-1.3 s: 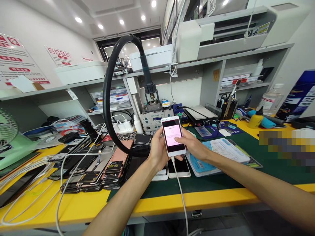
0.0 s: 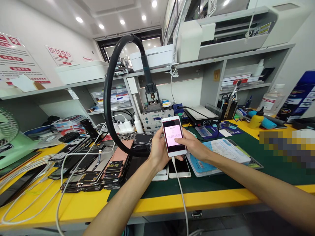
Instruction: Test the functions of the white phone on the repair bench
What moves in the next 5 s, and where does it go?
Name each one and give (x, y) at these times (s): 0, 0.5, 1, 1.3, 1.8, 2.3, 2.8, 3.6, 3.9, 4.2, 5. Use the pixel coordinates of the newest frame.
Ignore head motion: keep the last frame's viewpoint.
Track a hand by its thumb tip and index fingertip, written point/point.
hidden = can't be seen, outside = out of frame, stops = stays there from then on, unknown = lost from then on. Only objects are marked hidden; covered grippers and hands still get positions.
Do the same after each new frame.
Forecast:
left hand: (166, 128)/(182, 133) (166, 128)/(181, 132) (166, 128)/(181, 132) (166, 128)/(182, 134) (167, 128)/(178, 138) (167, 128)/(179, 135) (166, 126)/(182, 130) stops
right hand: (174, 139)/(170, 131) (174, 139)/(170, 132) (173, 139)/(170, 131) (175, 136)/(170, 135) (176, 135)/(176, 141) (176, 134)/(174, 140) (180, 142)/(172, 133) (180, 142)/(172, 134) (179, 143)/(169, 132) stops

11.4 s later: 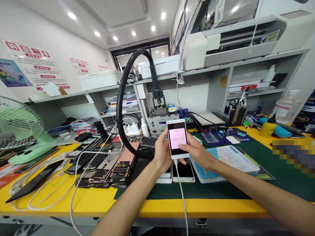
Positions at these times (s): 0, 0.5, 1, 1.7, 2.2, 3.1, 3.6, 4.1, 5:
left hand: (169, 130)/(185, 135) (169, 130)/(185, 135) (169, 130)/(185, 136) (170, 131)/(185, 135) (170, 130)/(185, 135) (170, 130)/(185, 136) (170, 131)/(185, 136) (170, 131)/(185, 136) (176, 132)/(188, 137)
right hand: (178, 145)/(175, 138) (179, 143)/(174, 137) (179, 142)/(174, 136) (180, 143)/(175, 137) (178, 148)/(176, 139) (181, 137)/(175, 137) (180, 147)/(174, 138) (184, 131)/(173, 139) (187, 125)/(175, 137)

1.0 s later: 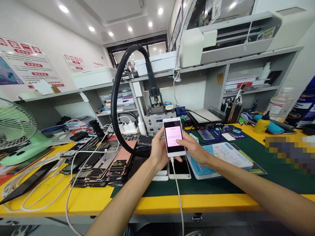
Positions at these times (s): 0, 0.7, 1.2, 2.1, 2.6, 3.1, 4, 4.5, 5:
left hand: (165, 128)/(181, 133) (166, 129)/(181, 133) (166, 128)/(181, 133) (166, 128)/(181, 134) (167, 129)/(181, 134) (166, 129)/(181, 134) (172, 130)/(185, 135) stops
right hand: (175, 139)/(170, 134) (176, 141)/(171, 135) (173, 146)/(172, 137) (177, 135)/(171, 135) (176, 145)/(171, 136) (180, 129)/(169, 137) (183, 123)/(171, 135) (184, 122)/(172, 137) (182, 124)/(171, 135)

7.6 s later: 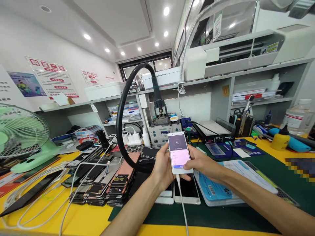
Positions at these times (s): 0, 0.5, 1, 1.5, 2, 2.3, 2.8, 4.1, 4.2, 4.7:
right hand: (184, 168)/(175, 149) (185, 169)/(175, 149) (185, 172)/(174, 149) (185, 171)/(174, 150) (186, 175)/(172, 148) (187, 175)/(172, 149) (184, 164)/(176, 150) (183, 145)/(176, 152) (182, 146)/(176, 151) (181, 150)/(177, 151)

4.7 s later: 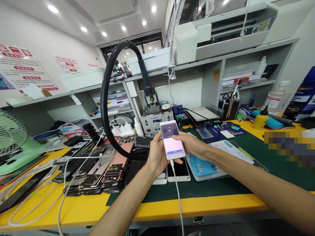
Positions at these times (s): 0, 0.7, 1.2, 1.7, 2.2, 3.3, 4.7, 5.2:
left hand: (163, 132)/(180, 135) (171, 140)/(178, 134) (170, 138)/(179, 134) (173, 141)/(179, 136) (173, 139)/(179, 136) (175, 142)/(180, 137) (167, 133)/(180, 135) (165, 132)/(181, 136)
right hand: (172, 136)/(168, 138) (175, 130)/(167, 139) (176, 130)/(167, 139) (175, 130)/(168, 139) (175, 131)/(168, 140) (174, 135)/(170, 138) (175, 150)/(170, 139) (175, 147)/(170, 139)

